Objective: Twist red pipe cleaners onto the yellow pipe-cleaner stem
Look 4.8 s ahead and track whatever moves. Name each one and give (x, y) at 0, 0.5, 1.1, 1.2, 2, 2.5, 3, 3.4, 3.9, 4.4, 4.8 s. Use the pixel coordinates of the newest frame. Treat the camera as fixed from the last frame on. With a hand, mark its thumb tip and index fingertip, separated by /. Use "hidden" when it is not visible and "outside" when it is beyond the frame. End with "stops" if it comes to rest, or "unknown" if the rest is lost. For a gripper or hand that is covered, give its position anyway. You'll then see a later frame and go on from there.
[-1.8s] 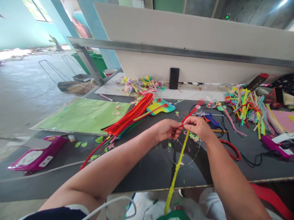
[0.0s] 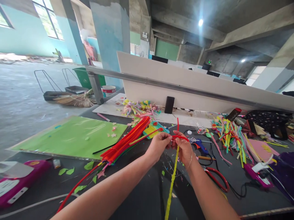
yellow pipe-cleaner stem with wire hoop: (174, 175) (178, 176) (178, 176) (176, 176) (173, 185) (171, 186) (169, 184) (171, 186) (170, 187) (169, 188) (169, 186)
red pipe cleaner: (178, 135) (178, 135) (178, 136) (178, 135) (181, 141) (180, 140) (175, 141) (175, 151) (175, 148) (175, 141) (172, 138)
left hand: (174, 136)/(171, 139) (174, 141)/(173, 139) (173, 140)/(172, 142) (172, 140)/(171, 141) (174, 146)/(176, 149) (173, 148)/(175, 146) (174, 147)/(174, 147) (176, 148)/(173, 151) (172, 147)/(174, 147) (174, 146)/(172, 149) (175, 144)/(172, 148)
right hand: (177, 139)/(176, 133) (178, 137)/(178, 138) (180, 145)/(177, 137) (183, 147)/(179, 136) (177, 145)/(176, 145) (177, 146)/(175, 146) (177, 145)/(175, 146) stops

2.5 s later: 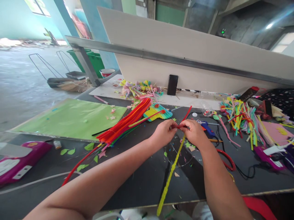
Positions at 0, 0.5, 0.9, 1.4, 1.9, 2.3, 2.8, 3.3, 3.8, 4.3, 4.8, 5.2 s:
yellow pipe-cleaner stem with wire hoop: (173, 167) (171, 166) (172, 168) (171, 168) (170, 169) (171, 167) (167, 166) (173, 168) (172, 166) (171, 169) (171, 171) (172, 160)
red pipe cleaner: (183, 122) (178, 123) (177, 134) (177, 130) (178, 123) (174, 120) (174, 120) (179, 120) (182, 123) (182, 125) (183, 124) (172, 116)
left hand: (175, 130)/(178, 129) (176, 129)/(177, 129) (179, 130)/(175, 133) (174, 129)/(176, 130) (176, 128)/(174, 131) (177, 126)/(174, 130) (175, 128)/(177, 130) (176, 130)/(176, 130) (176, 128)/(174, 127) (181, 130)/(179, 132) (180, 129)/(175, 133) (172, 121)/(171, 123)
right hand: (180, 128)/(178, 128) (180, 128)/(178, 128) (178, 128)/(178, 130) (180, 128)/(179, 128) (178, 128)/(177, 130) (179, 126)/(179, 128) (179, 126)/(178, 128) (178, 127)/(178, 129) (187, 119)/(182, 125) (182, 125)/(182, 125) (182, 126)/(182, 125) (183, 122)/(182, 125)

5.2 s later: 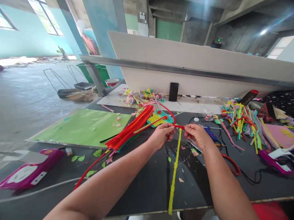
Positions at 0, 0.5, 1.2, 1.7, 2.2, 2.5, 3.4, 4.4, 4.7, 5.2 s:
yellow pipe-cleaner stem with wire hoop: (176, 165) (176, 169) (180, 162) (184, 164) (187, 159) (184, 161) (184, 160) (185, 156) (184, 161) (184, 165)
left hand: (175, 126)/(174, 128) (176, 128)/(172, 133) (172, 123)/(169, 128) (175, 126)/(173, 130) (173, 124)/(176, 127) (172, 125)/(174, 128) (172, 125)/(175, 128) (170, 122)/(173, 124) (172, 125)/(171, 129) (176, 127)/(173, 132)
right hand: (185, 127)/(184, 130) (185, 129)/(185, 133) (179, 135)/(174, 133) (176, 137)/(173, 136) (183, 132)/(181, 130) (180, 134)/(177, 131) (181, 133)/(178, 131) (184, 130)/(182, 127) (183, 131)/(180, 130) (187, 126)/(185, 131)

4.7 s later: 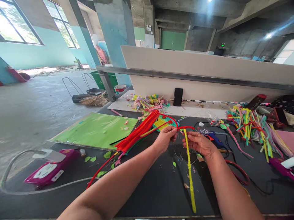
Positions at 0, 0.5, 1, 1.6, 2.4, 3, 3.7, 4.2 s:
yellow pipe-cleaner stem with wire hoop: (189, 166) (189, 169) (188, 170) (191, 168) (190, 169) (191, 172) stops
red pipe cleaner: (177, 126) (179, 127) (178, 128) (181, 127) (183, 127) (180, 129) (181, 130) (186, 139)
right hand: (188, 136)/(185, 134) (192, 130)/(190, 135) (191, 130)/(190, 136) (193, 129)/(192, 134) (194, 131)/(191, 132) (191, 132)/(189, 134) stops

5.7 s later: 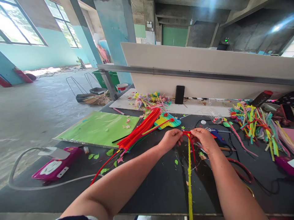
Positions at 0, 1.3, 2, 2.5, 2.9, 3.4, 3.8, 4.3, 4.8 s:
yellow pipe-cleaner stem with wire hoop: (190, 172) (190, 171) (189, 169) (190, 169) (190, 169) (196, 179) (194, 177) stops
red pipe cleaner: (190, 138) (192, 138) (192, 137) (193, 137) (193, 136) (199, 143) (195, 141) (195, 139) (197, 138)
teal and yellow pipe-cleaner fan: (167, 121) (167, 121) (171, 120) (168, 114) (165, 114) (173, 122) (183, 125) (183, 122) (177, 127)
left hand: (184, 133)/(184, 136) (183, 133)/(182, 137) (165, 128)/(167, 123) (159, 115)/(161, 113) (153, 112)/(158, 110) (164, 114)/(164, 114) (173, 123)/(175, 121) (173, 122)/(177, 120) (178, 130)/(179, 130)
right hand: (190, 131)/(190, 133) (191, 132)/(190, 134) (193, 131)/(192, 134) (193, 131)/(192, 134) (192, 131)/(192, 133) (193, 131)/(193, 136) (190, 130)/(189, 128) (192, 128)/(190, 127) (196, 132)/(193, 128)

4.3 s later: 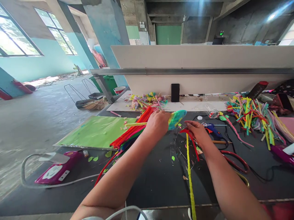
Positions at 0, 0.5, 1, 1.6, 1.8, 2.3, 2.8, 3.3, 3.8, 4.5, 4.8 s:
yellow pipe-cleaner stem with wire hoop: (189, 170) (188, 169) (188, 171) (195, 172) (194, 173) (193, 173) (175, 169) (185, 173) (185, 176) (188, 175) (188, 176)
red pipe cleaner: (190, 134) (191, 133) (189, 138) (195, 147) (195, 149) (194, 149) (186, 140) (189, 139) (187, 145) (183, 140) (182, 140)
teal and yellow pipe-cleaner fan: (175, 119) (171, 125) (164, 125) (164, 125) (164, 125) (164, 125) (167, 125) (164, 123) (164, 123) (164, 123) (168, 124)
left hand: (166, 120)/(170, 118) (173, 128)/(174, 128) (186, 130)/(181, 134) (187, 138)/(184, 142) (187, 139)/(185, 143) (187, 140)/(185, 142) (169, 128)/(167, 128) (185, 132)/(183, 136) (183, 139)/(181, 141) (179, 132)/(179, 134) (170, 128)/(172, 125)
right hand: (186, 124)/(184, 124) (189, 127)/(187, 124) (186, 129)/(185, 127) (185, 135)/(185, 133) (185, 137)/(185, 135) (184, 137)/(184, 135) (184, 135)/(185, 134) (185, 133)/(186, 133) (183, 137)/(184, 136) stops

